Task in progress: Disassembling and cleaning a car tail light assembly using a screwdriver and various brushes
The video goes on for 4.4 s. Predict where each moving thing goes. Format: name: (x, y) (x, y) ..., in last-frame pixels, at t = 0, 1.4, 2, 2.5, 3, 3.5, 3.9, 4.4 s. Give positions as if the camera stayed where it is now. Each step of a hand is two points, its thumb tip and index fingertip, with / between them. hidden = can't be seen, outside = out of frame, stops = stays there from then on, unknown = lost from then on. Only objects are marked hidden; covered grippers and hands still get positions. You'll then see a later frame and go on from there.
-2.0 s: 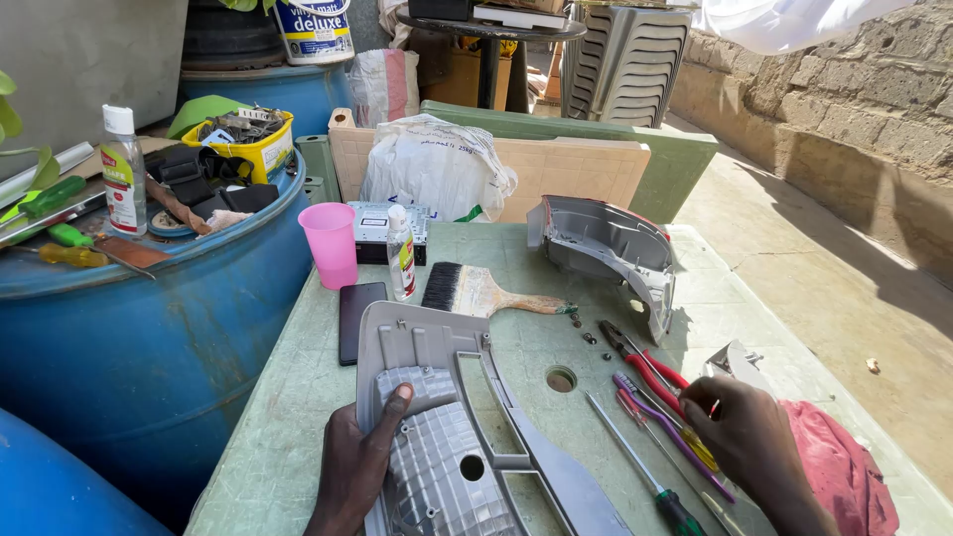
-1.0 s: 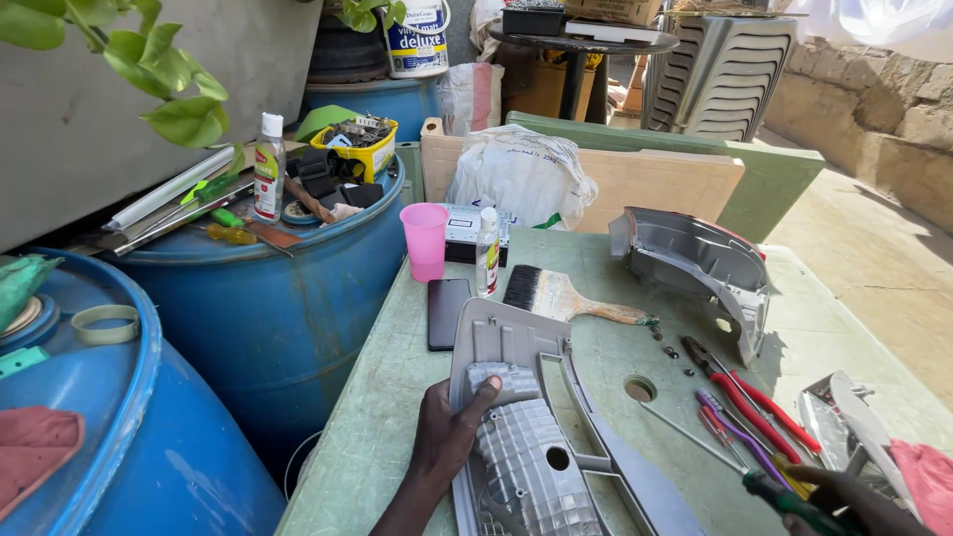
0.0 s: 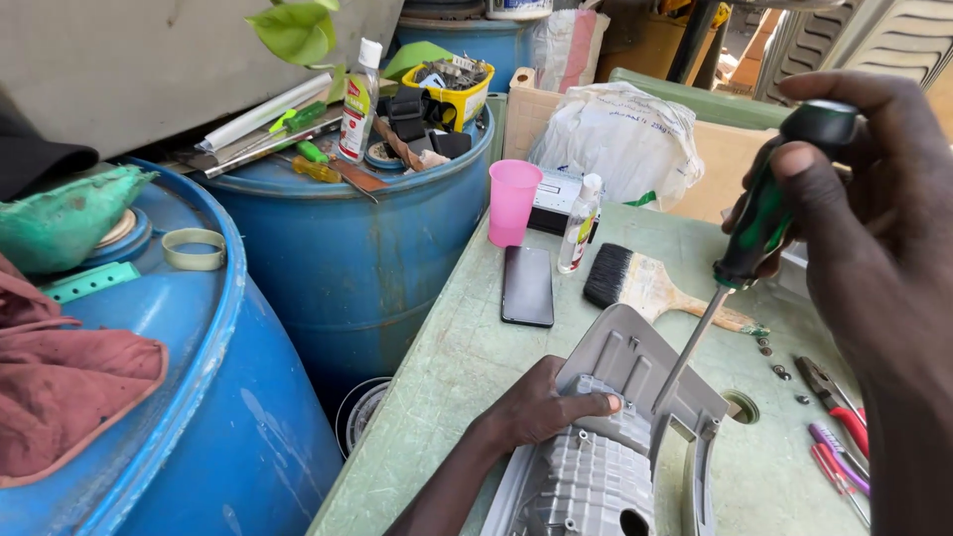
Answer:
green and black handled screwdriver: (736, 274) (801, 271) (809, 267) (792, 272) (807, 266) (798, 270) (810, 272) (823, 278)
gray tail light frame with gridded reflector: (618, 469) (685, 442) stops
left hand: (619, 405)/(599, 414) (700, 369)/(693, 370) (698, 368)/(690, 362) (709, 378)/(688, 375) stops
right hand: (782, 145)/(794, 91) (831, 187)/(834, 138) (846, 182)/(842, 134) (842, 180)/(843, 142) (857, 172)/(870, 134) (841, 178)/(848, 143) (867, 176)/(880, 143) (884, 180)/(913, 162)

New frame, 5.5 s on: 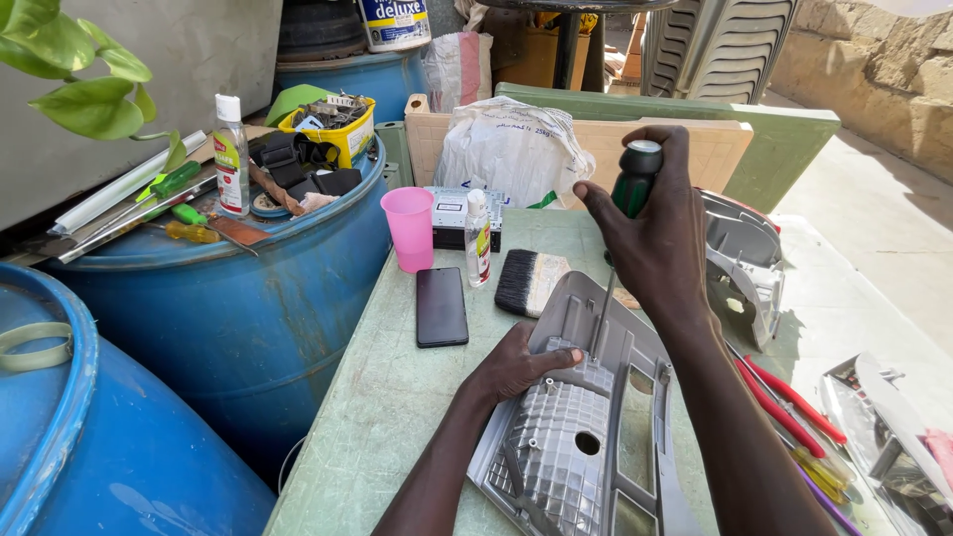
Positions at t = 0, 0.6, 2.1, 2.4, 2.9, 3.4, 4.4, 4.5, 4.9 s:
green and black handled screwdriver: (616, 256) (595, 258) (616, 250) (615, 260) (615, 269) (627, 269) (619, 271) (623, 269) (621, 263)
right hand: (579, 187)/(630, 154) (567, 189)/(597, 173) (594, 152)/(675, 167) (591, 192)/(586, 183) (592, 217)/(594, 181) (657, 211)/(611, 196) (656, 219)/(606, 205) (642, 212)/(624, 202) (606, 206)/(638, 189)

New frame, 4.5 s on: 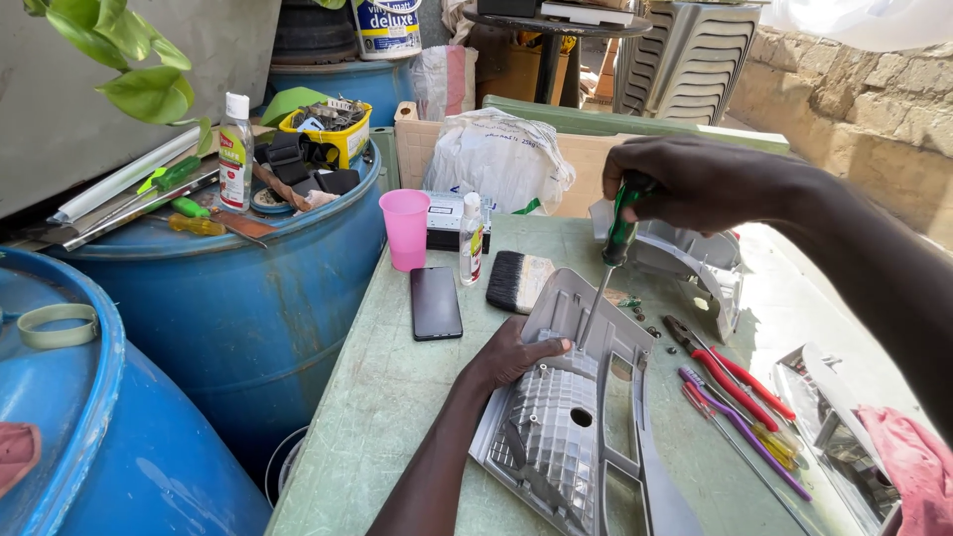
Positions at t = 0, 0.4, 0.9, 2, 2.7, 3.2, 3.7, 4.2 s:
right hand: (631, 209)/(615, 200) (600, 203)/(626, 190) (598, 209)/(617, 185) (609, 199)/(594, 183) (600, 186)/(606, 180) (607, 172)/(610, 165) (584, 176)/(604, 194) (585, 159)/(606, 189)

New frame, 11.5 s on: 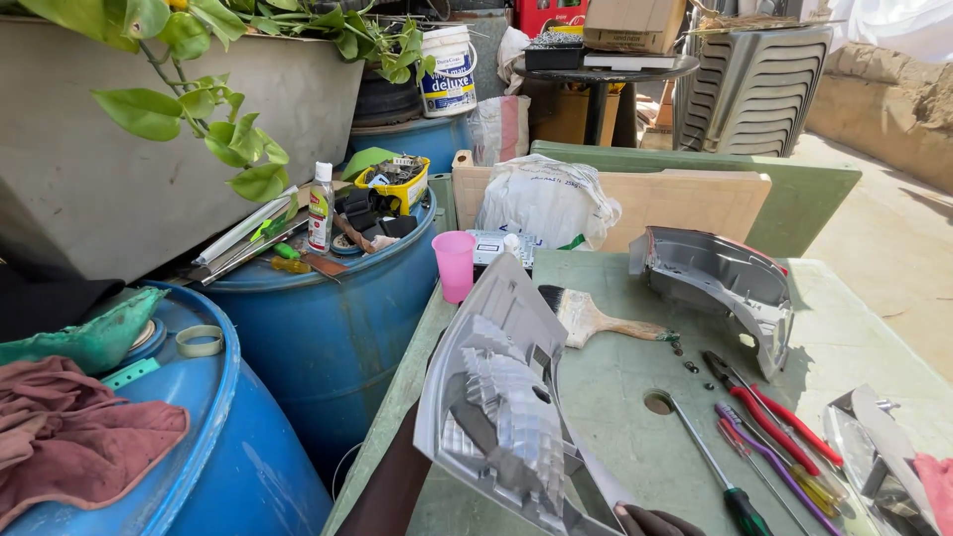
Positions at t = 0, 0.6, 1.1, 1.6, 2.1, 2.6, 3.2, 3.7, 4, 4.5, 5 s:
gray tail light frame with gridded reflector: (514, 402) (522, 447) stops
narrow gray reflector insert with two holes: (886, 462) (886, 462) (886, 462) (889, 478) (942, 449) (801, 432) (602, 460) (555, 448) (562, 464) stops
left hand: (489, 328)/(508, 323) (473, 354)/(486, 343) (469, 353)/(477, 345) (464, 352)/(470, 343) (466, 355)/(469, 345) (464, 355)/(469, 353) (465, 356)/(473, 354) (469, 357)/(472, 367) (466, 357)/(476, 361) stops
right hand: (623, 514)/(621, 510) outside/(628, 520) outside/(621, 530) (869, 475)/(925, 442) outside (860, 448)/(770, 446) (604, 460)/(601, 379) (563, 484)/(560, 420) outside/(562, 454) outside/(571, 478) outside/(571, 487)

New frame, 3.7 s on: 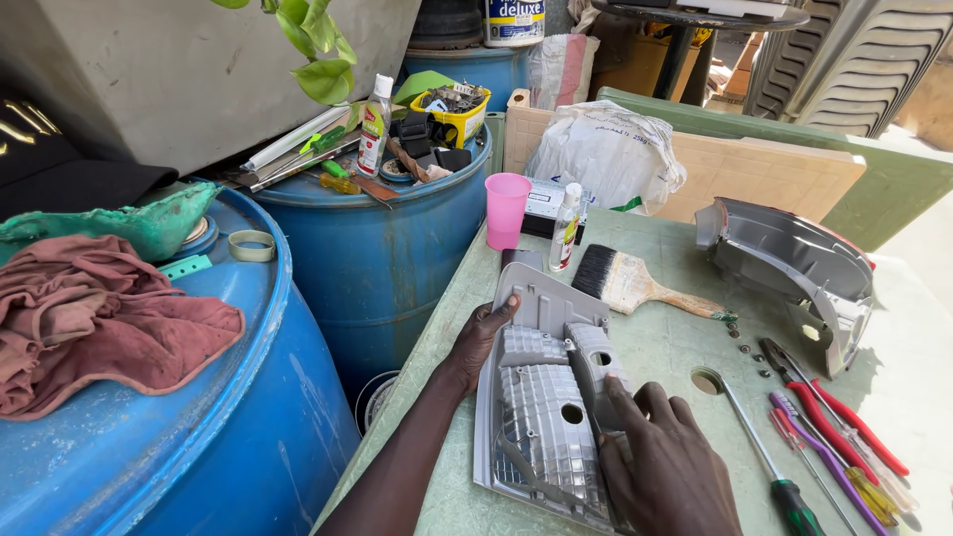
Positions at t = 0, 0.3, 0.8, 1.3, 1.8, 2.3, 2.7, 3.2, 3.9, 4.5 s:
narrow gray reflector insert with two holes: (608, 402) (611, 419) (622, 420) (615, 424) (617, 423) (621, 424) (619, 425) (673, 409) (638, 410) (913, 388)
right hand: (604, 439)/(608, 376) (606, 491)/(603, 410) (607, 517)/(613, 434) (605, 530)/(609, 444) (605, 529)/(607, 444) (604, 532)/(621, 423) outside/(636, 423) (697, 514)/(693, 417) (638, 526)/(645, 428) (893, 444)/(930, 397)

